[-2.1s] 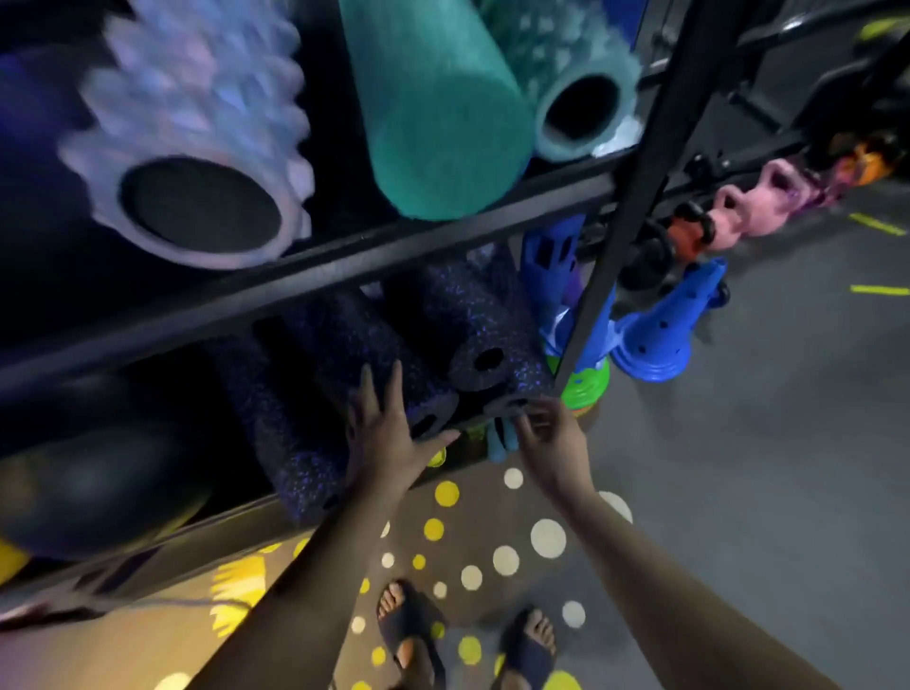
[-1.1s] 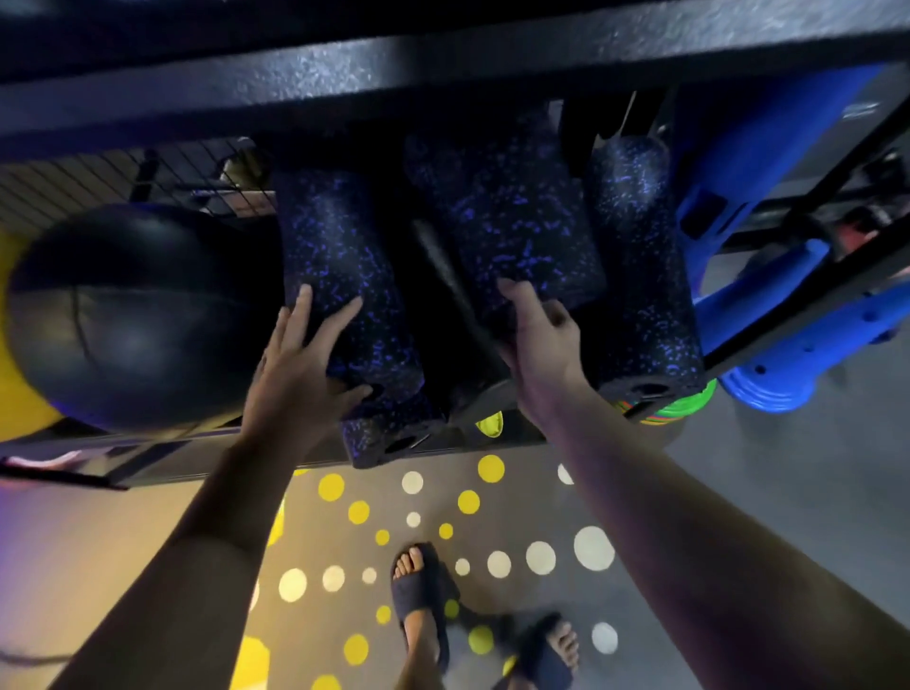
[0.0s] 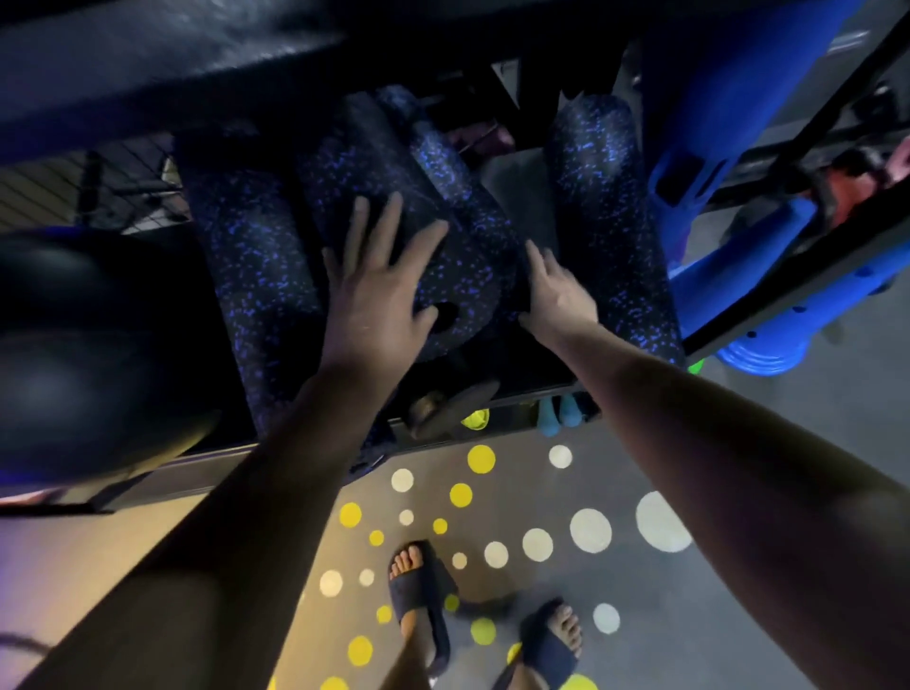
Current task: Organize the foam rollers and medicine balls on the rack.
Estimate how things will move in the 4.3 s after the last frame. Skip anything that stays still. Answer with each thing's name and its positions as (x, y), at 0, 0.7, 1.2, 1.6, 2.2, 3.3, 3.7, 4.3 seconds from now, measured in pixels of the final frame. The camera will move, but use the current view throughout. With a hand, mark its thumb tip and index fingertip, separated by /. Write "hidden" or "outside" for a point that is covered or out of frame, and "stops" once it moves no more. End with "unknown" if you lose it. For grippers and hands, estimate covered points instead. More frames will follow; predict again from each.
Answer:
large blue-speckled black foam roller: (398, 225) (376, 248) (398, 246) (403, 236) (406, 233) (426, 246) stops
slim blue-speckled black foam roller: (466, 206) (505, 252) (493, 263) (500, 267) (500, 267) (498, 240) (500, 241) (474, 247)
medium blue-speckled black foam roller: (614, 228) (614, 228) (614, 228) (625, 242) (580, 246) (603, 246) (602, 248) (609, 387)
left hand: (423, 312)/(433, 223) (394, 369)/(428, 289) (411, 376)/(455, 304) (501, 388)/(493, 308) (487, 374)/(493, 324) (550, 366)/(555, 347) (548, 381)/(579, 342) (442, 299)/(377, 309)
right hand: (521, 319)/(532, 242) (530, 407)/(573, 350) (535, 392)/(565, 332) (601, 353)/(607, 380) (587, 370)/(591, 391) (608, 368)/(597, 381) (608, 362)/(598, 385) (470, 303)/(496, 294)

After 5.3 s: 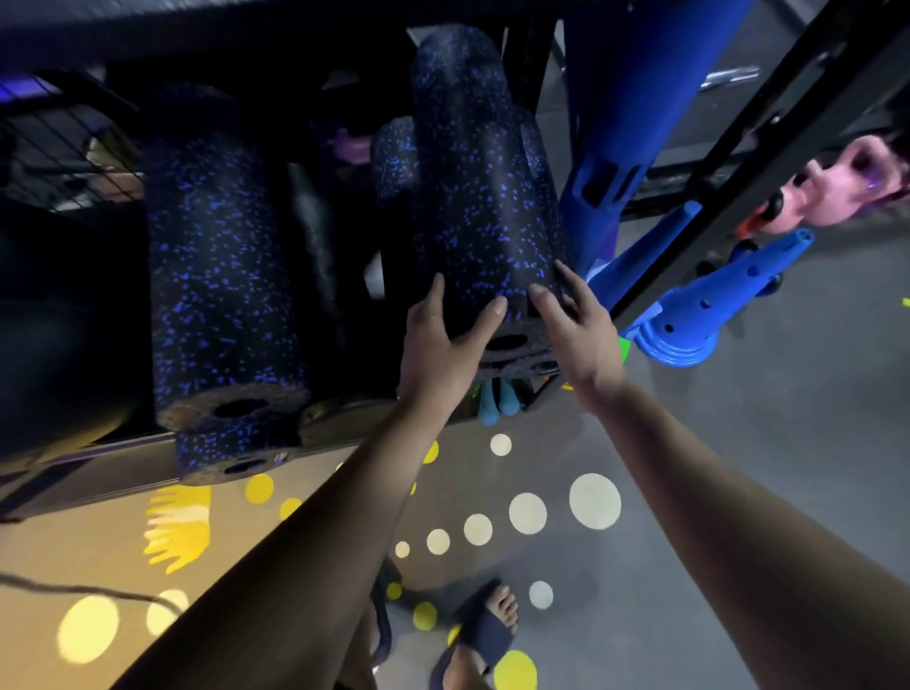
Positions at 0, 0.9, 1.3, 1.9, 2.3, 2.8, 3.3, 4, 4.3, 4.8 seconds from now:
large blue-speckled black foam roller: (220, 259) (187, 268) (147, 249) (236, 250) (236, 250) (243, 223) (346, 200) (326, 257) stops
large blue-speckled black foam roller: (481, 199) (432, 225) stops
plain black foam roller: (330, 292) (330, 292) (307, 293) (324, 267) (316, 257) (291, 278) (260, 303) (260, 303) (284, 299) (291, 273)
hourglass-shaped speckled foam roller: (235, 448) (235, 448) (235, 448) (188, 393) (168, 391) (156, 349) (156, 349) (203, 315) (222, 316) (251, 274)
left hand: (499, 301)/(440, 271) (239, 421)/(146, 397) (196, 430)/(90, 393) (253, 469)/(222, 414) (228, 439)/(196, 406) (196, 323)/(211, 308) (330, 320)/(306, 286) (242, 423)/(210, 390) (229, 454)/(203, 383) (213, 413)/(235, 339)
right hand: (530, 289)/(551, 263) (337, 390)/(353, 417) (319, 387)/(325, 401) (312, 357)/(335, 380) (333, 377)/(344, 387) (260, 298)/(308, 285) (399, 323)/(410, 294) (270, 396)/(268, 373) (319, 431)/(298, 377) (332, 424)/(316, 377)

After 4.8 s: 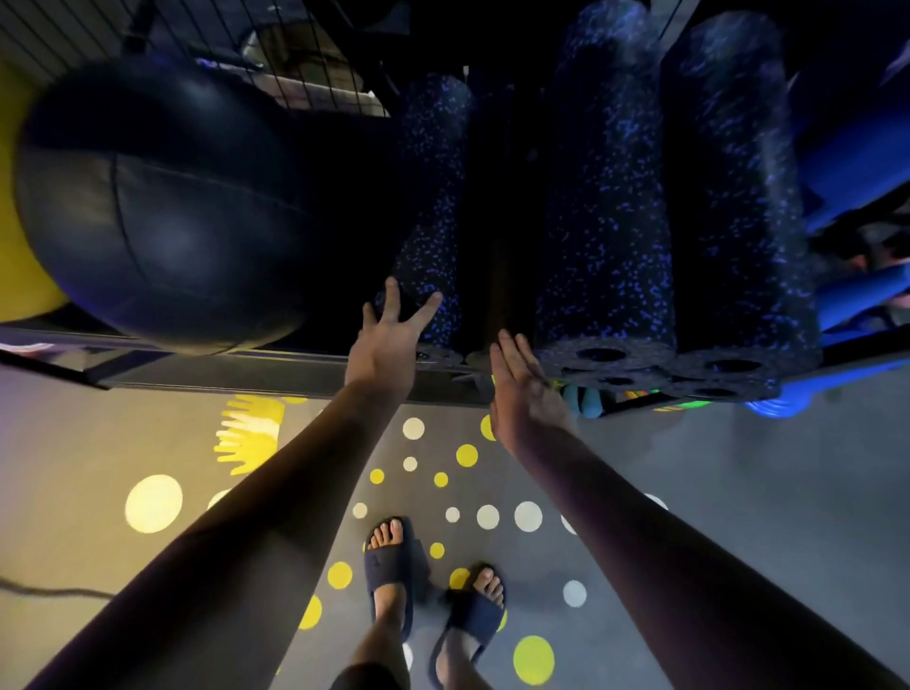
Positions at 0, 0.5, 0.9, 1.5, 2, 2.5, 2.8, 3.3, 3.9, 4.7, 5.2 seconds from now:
plain black foam roller: (500, 235) (496, 264) stops
hourglass-shaped speckled foam roller: (429, 221) (425, 245) (413, 257) stops
black 3 kg medicine ball: (164, 203) (164, 203) (169, 224) (159, 221) (155, 236) (184, 253) (163, 256) (145, 273) (162, 369) (145, 220) (114, 242)
left hand: (391, 353)/(433, 287) (378, 379)/(377, 305) (72, 414)/(38, 322) outside outside outside (26, 288)/outside outside outside (13, 174)/outside (5, 305)/outside
right hand: (506, 396)/(498, 345) (491, 464)/(465, 436) (391, 473)/(371, 385) outside/(13, 272) (78, 243)/(111, 163) (135, 369)/(154, 282) (104, 307)/(116, 274) (67, 164)/(171, 165) (168, 217)/(237, 264) (112, 307)/(125, 215) (228, 172)/(258, 171)

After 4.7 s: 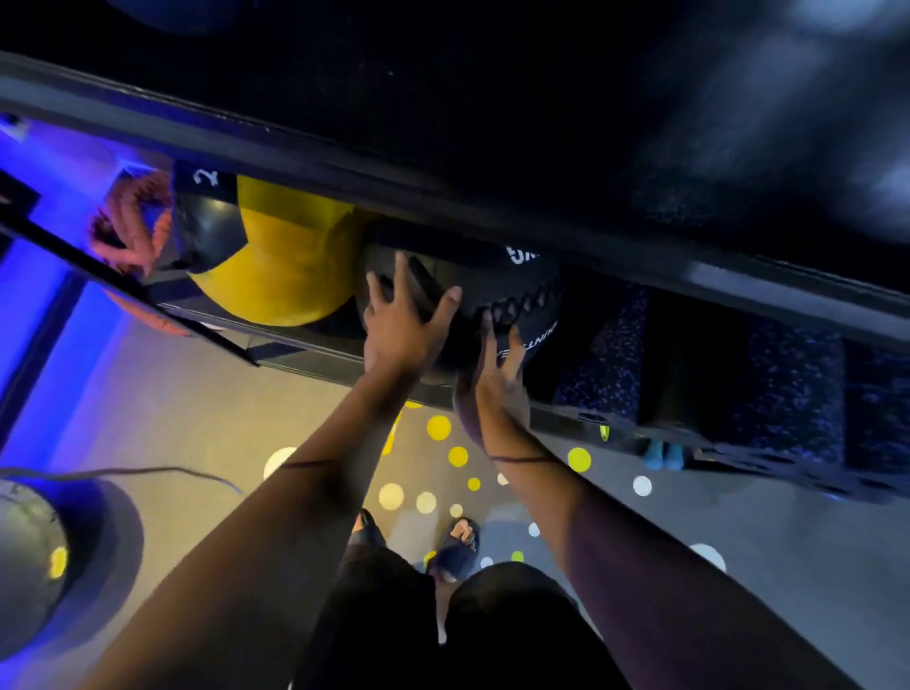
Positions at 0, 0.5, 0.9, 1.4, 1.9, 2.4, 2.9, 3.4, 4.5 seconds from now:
black 3 kg medicine ball: (462, 302) (436, 312) (436, 311) (498, 322) (479, 322) (463, 302) (489, 308) (492, 316) (492, 316)
yellow and black 2 kg medicine ball: (267, 239) (267, 239) (267, 239) (267, 239) (267, 239) (267, 239) (267, 239) (271, 231) (243, 253)
left hand: (461, 295)/(400, 255) (425, 371)/(358, 302) (345, 354)/(345, 368) (456, 255)/(416, 245) (407, 308)/(381, 283) (408, 333)/(376, 290) (330, 359)/(339, 304) (142, 297)/(155, 267) (128, 232)/(126, 249)
right hand: (462, 372)/(488, 314) (553, 291)/(555, 283) (517, 246)/(525, 262) (601, 301)/(587, 324) (584, 273)/(583, 295) (519, 309)/(560, 292) (531, 360)/(548, 362) (272, 283)/(301, 265) (211, 285)/(225, 242)

